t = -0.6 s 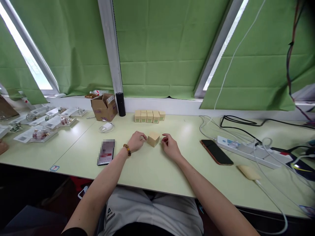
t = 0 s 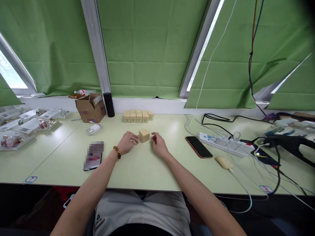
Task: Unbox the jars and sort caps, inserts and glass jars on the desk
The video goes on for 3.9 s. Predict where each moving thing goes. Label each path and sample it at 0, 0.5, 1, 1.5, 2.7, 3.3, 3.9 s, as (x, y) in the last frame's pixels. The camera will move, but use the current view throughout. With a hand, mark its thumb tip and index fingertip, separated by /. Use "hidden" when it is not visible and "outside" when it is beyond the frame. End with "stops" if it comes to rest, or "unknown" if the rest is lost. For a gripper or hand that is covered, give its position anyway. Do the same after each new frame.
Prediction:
small beige cardboard box: (144, 135) (145, 135) (144, 137) (146, 142) (146, 140) (148, 137) (147, 136)
left hand: (132, 143)/(138, 144) (133, 141)/(137, 137) (144, 143)/(140, 136) (140, 144)/(145, 138) (143, 144)/(143, 137) (143, 143)/(146, 134) (142, 141)/(144, 130)
right hand: (151, 141)/(151, 135) (144, 141)/(150, 130) (147, 145)/(148, 135) (147, 142)/(150, 132) (154, 140)/(157, 129) (158, 136)/(156, 132) (150, 140)/(151, 144)

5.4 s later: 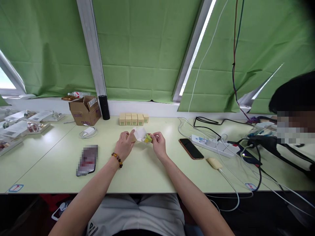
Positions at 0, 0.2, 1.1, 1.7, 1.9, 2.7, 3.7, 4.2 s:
small beige cardboard box: (138, 135) (130, 131) (135, 133) (138, 133) (137, 133) (135, 132) (139, 132) (138, 132)
left hand: (133, 141)/(134, 130) (131, 137)/(128, 126) (129, 132)/(134, 130) (135, 138)/(131, 127) (135, 138)/(131, 128) (134, 141)/(132, 128) (137, 140)/(134, 129) (139, 140)/(134, 129)
right hand: (152, 133)/(153, 136) (152, 134)/(152, 137) (139, 134)/(139, 130) (141, 134)/(140, 132) (139, 135)/(140, 131) (136, 137)/(140, 132) (140, 134)/(139, 132) (141, 133)/(138, 133)

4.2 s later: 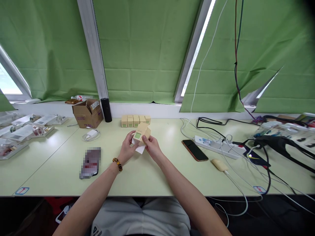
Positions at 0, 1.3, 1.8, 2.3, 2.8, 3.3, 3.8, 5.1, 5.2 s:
small beige cardboard box: (140, 134) (139, 137) (133, 128) (118, 136) (119, 135) (119, 136) (120, 135) (122, 133) (122, 133)
left hand: (141, 142)/(136, 132) (130, 140)/(133, 141) (125, 134)/(124, 135) (116, 135)/(110, 133) (125, 140)/(122, 137) (122, 143)/(121, 137) (120, 143)/(121, 135) (143, 146)/(144, 144) (143, 144)/(143, 145)
right hand: (143, 135)/(140, 135) (138, 145)/(139, 139) (137, 144)/(136, 141) (133, 150)/(132, 149) (132, 152)/(131, 151) (132, 154)/(130, 152) (152, 134)/(151, 132) (142, 153)/(142, 144) (141, 151)/(141, 143)

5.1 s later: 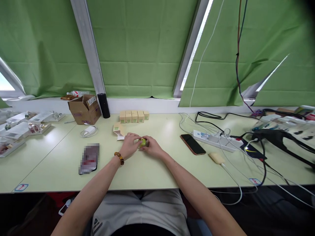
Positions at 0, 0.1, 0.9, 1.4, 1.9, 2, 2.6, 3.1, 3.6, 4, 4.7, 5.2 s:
green glass jar: (144, 142) (143, 141) (126, 131) (126, 133) (128, 135) (129, 135) (129, 134) (129, 134) (129, 134) (129, 134) (129, 133) (133, 134)
clear plastic cap: hidden hidden (140, 140) (146, 135) (145, 135) (145, 135) (150, 132) (160, 134) (162, 129) stops
white round insert: hidden hidden (130, 132) (130, 133) (131, 136) (132, 137) (132, 135) (132, 135) (132, 136) (133, 135) (132, 134) (137, 136)
left hand: (142, 141)/(142, 139) (141, 139)/(141, 140) (124, 127)/(124, 130) (126, 133)/(127, 131) (130, 135)/(130, 133) (130, 134)/(129, 132) (129, 132)/(128, 133) (128, 132)/(128, 132) (128, 132)/(128, 133) (129, 132)/(128, 133) (129, 133)/(129, 133) (135, 134)/(131, 134)
right hand: (140, 148)/(141, 139) (140, 147)/(139, 138) (141, 140)/(144, 133) (148, 134)/(148, 130) (147, 134)/(148, 130) (146, 135)/(148, 130) (155, 131)/(152, 134) (164, 127)/(152, 128) (161, 127)/(162, 130) (162, 134)/(163, 131) (155, 131)/(157, 127) (133, 140)/(138, 133)

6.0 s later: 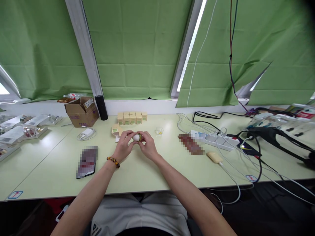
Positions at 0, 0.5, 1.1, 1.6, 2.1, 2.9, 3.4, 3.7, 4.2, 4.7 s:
green glass jar: (140, 138) (139, 136) hidden hidden (137, 136) (140, 136) (135, 146) stops
white round insert: (136, 138) (136, 137) (137, 138) (137, 138) (133, 136) (123, 130) (123, 130) (124, 130) (135, 137) (147, 128)
left hand: (137, 141)/(137, 134) (135, 140)/(138, 133) (136, 140)/(140, 133) (135, 140)/(140, 134) (133, 139)/(135, 133) (123, 130)/(124, 128) (121, 129)/(125, 128) (121, 129)/(125, 128) (135, 140)/(134, 132) (134, 141)/(134, 132)
right hand: (139, 141)/(136, 133) (138, 137)/(136, 132) (139, 137)/(136, 131) (139, 137)/(135, 131) (136, 140)/(134, 131) (141, 140)/(141, 133) (139, 149)/(135, 144) (141, 151)/(135, 143) (139, 139)/(138, 134) (146, 130)/(147, 126)

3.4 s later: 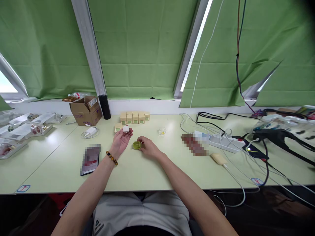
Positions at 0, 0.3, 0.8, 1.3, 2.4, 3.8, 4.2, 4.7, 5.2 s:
green glass jar: (137, 145) (137, 147) (138, 147) (138, 147) (138, 144) (143, 135) (143, 137) (141, 139) (141, 136)
white round insert: (126, 129) (126, 129) (138, 136) (149, 128) (150, 133) hidden hidden hidden (151, 132)
left hand: (123, 128)/(127, 127) (124, 128)/(128, 128) (138, 139)/(136, 132) (136, 140)/(136, 132) (137, 150)/(141, 142) (134, 137)/(136, 135) (137, 138)/(138, 141) (137, 137)/(138, 136) (136, 137)/(138, 137)
right hand: (141, 148)/(138, 143) (143, 150)/(137, 142) (141, 139)/(141, 134) (148, 129)/(150, 125) (150, 135)/(148, 128) (146, 138)/(143, 132) (142, 142)/(143, 134) (140, 142)/(139, 135) (141, 137)/(140, 135)

